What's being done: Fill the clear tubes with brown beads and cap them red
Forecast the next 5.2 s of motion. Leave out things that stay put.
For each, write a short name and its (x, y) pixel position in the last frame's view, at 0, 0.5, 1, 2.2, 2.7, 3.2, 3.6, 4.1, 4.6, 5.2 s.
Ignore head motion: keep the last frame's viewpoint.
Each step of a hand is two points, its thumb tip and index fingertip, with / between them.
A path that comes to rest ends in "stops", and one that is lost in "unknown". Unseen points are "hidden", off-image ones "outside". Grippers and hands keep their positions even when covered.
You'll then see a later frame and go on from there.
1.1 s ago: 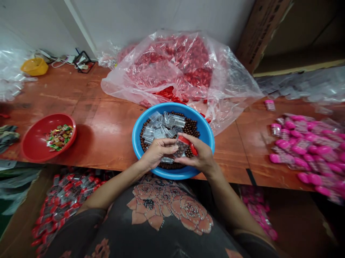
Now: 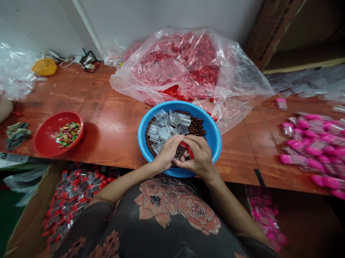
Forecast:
clear tube: (180, 152) (186, 149) (174, 151) (119, 117) (114, 131) stops
red cap: (185, 146) (190, 143) (178, 143) (122, 113) (119, 128) stops
clear tube: hidden hidden hidden hidden hidden (188, 133) (195, 136) (200, 135) (192, 134) (182, 135)
red cap: hidden hidden hidden hidden hidden (206, 111) (216, 111) (236, 126) (211, 126) (191, 131)
left hand: (184, 134)/(188, 139) (186, 145)/(192, 141) (177, 129)/(186, 134) (166, 107)/(171, 110) (185, 140)/(188, 140) (188, 142)/(186, 141) (199, 141)/(196, 138) (200, 138)/(196, 134) (190, 141)/(194, 130) (184, 139)/(188, 132)
right hand: (173, 156)/(179, 138) (180, 156)/(187, 136) (170, 160)/(177, 136) (207, 107)/(203, 106) unknown

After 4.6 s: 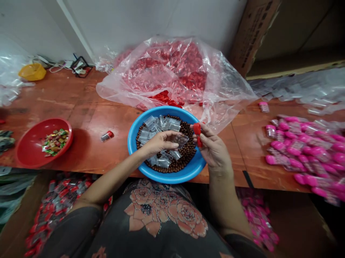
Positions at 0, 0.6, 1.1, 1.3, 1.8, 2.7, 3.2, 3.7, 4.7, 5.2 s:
clear tube: (181, 140) (171, 141) (169, 143) (165, 149) (162, 153) (165, 160) (157, 159) (160, 164) hidden hidden
red cap: (197, 132) (178, 138) (174, 138) (168, 142) (167, 145) (166, 152) (161, 150) (158, 155) hidden hidden
left hand: (178, 147)/(182, 136) (172, 145)/(176, 138) (170, 146)/(173, 138) (163, 133)/(173, 137) (162, 135)/(174, 139) (166, 143)/(173, 143) (158, 147)/(163, 145) (161, 162)/(160, 144) (85, 151)/(84, 151) (88, 172)/(87, 173)
right hand: (200, 134)/(199, 123) (181, 145)/(177, 130) (168, 150)/(171, 130) (163, 153)/(165, 137) (165, 160)/(168, 140) (157, 165)/(163, 149) (154, 166)/(157, 144) (154, 168)/(158, 154) (203, 121)/(202, 119) (201, 126)/(201, 124)

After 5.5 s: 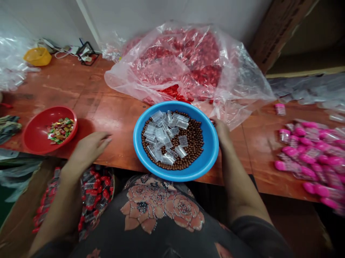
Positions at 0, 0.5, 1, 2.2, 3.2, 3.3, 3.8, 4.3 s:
clear tube: hidden hidden (183, 129) (190, 135) (180, 136) (180, 137) (180, 141) (179, 142)
red cap: hidden (214, 118) hidden (219, 122) (189, 132) (188, 133) (185, 136) (183, 136)
left hand: (112, 142)/(113, 140) (175, 132)/(176, 134) (181, 133)/(182, 132) (191, 142)/(193, 134) (181, 142)/(186, 135) stops

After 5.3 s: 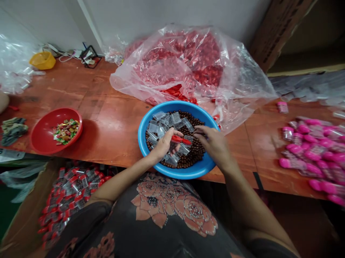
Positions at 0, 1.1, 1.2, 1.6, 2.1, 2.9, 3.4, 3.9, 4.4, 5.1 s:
clear tube: (174, 146) (178, 149) (178, 149) (181, 150) (149, 142) (116, 133) stops
red cap: (180, 139) (182, 141) (182, 141) (185, 142) (152, 135) (119, 128) stops
clear tube: hidden hidden hidden hidden hidden (197, 138) (194, 140) (203, 138) (205, 134) (190, 135)
red cap: hidden hidden hidden hidden hidden hidden (228, 128) (243, 142) (218, 129) (197, 127)
left hand: (173, 128)/(184, 135) (181, 128)/(190, 141) (183, 130)/(190, 143) (188, 134)/(189, 142) unknown
right hand: (194, 137)/(192, 135) (174, 158)/(180, 135) (175, 157)/(181, 134) (175, 158)/(179, 136) (219, 120)/(217, 120) (215, 127)/(212, 126) (222, 132)/(223, 128) (241, 142)/(250, 142) (223, 131)/(227, 123) (204, 130)/(202, 129)

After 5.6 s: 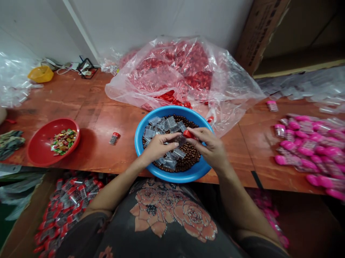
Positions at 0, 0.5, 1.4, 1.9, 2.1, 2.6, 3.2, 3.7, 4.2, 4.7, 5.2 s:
clear tube: (182, 138) (180, 143) (177, 149) (166, 146) (167, 148) (174, 153) (174, 148) (177, 150) (112, 132) (157, 139) (167, 140)
red cap: (188, 133) (185, 138) (181, 141) (171, 139) (172, 141) (177, 145) (177, 139) (179, 142) (114, 125) (157, 133) (164, 132)
left hand: (179, 145)/(185, 134) (179, 147)/(185, 136) (175, 136)/(183, 137) (162, 129)/(173, 130) (164, 130)/(176, 132) (176, 136)/(184, 142) (177, 138)/(182, 136) (177, 139)/(181, 137) (123, 125)/(119, 122) (159, 142)/(156, 122) (162, 142)/(153, 117)
right hand: (188, 140)/(186, 128) (187, 145)/(186, 135) (175, 156)/(181, 136) (188, 147)/(184, 146) (190, 149)/(189, 152) (178, 150)/(171, 141) (172, 157)/(177, 134) (172, 157)/(180, 135) (214, 117)/(214, 114) (166, 129)/(159, 124) (183, 153)/(182, 156)

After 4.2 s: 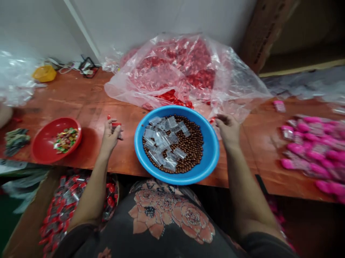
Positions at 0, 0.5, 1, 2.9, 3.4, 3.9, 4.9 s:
clear tube: (115, 131) (158, 139) (169, 141) (172, 157) (141, 146) (115, 137) (115, 137)
red cap: (115, 125) (157, 134) (165, 134) (171, 151) (122, 131) (115, 132) (115, 132)
clear tube: hidden hidden hidden hidden hidden (180, 136) (195, 143)
left hand: (125, 125)/(121, 122) (159, 144)/(157, 124) (162, 144)/(154, 118) (171, 139)/(176, 138) (127, 127)/(125, 130) (176, 140)/(178, 143) (195, 150)/(194, 144)
right hand: (218, 118)/(218, 116) (166, 131)/(159, 126) (184, 154)/(183, 157) (165, 165)/(166, 143) (215, 119)/(217, 117) unknown

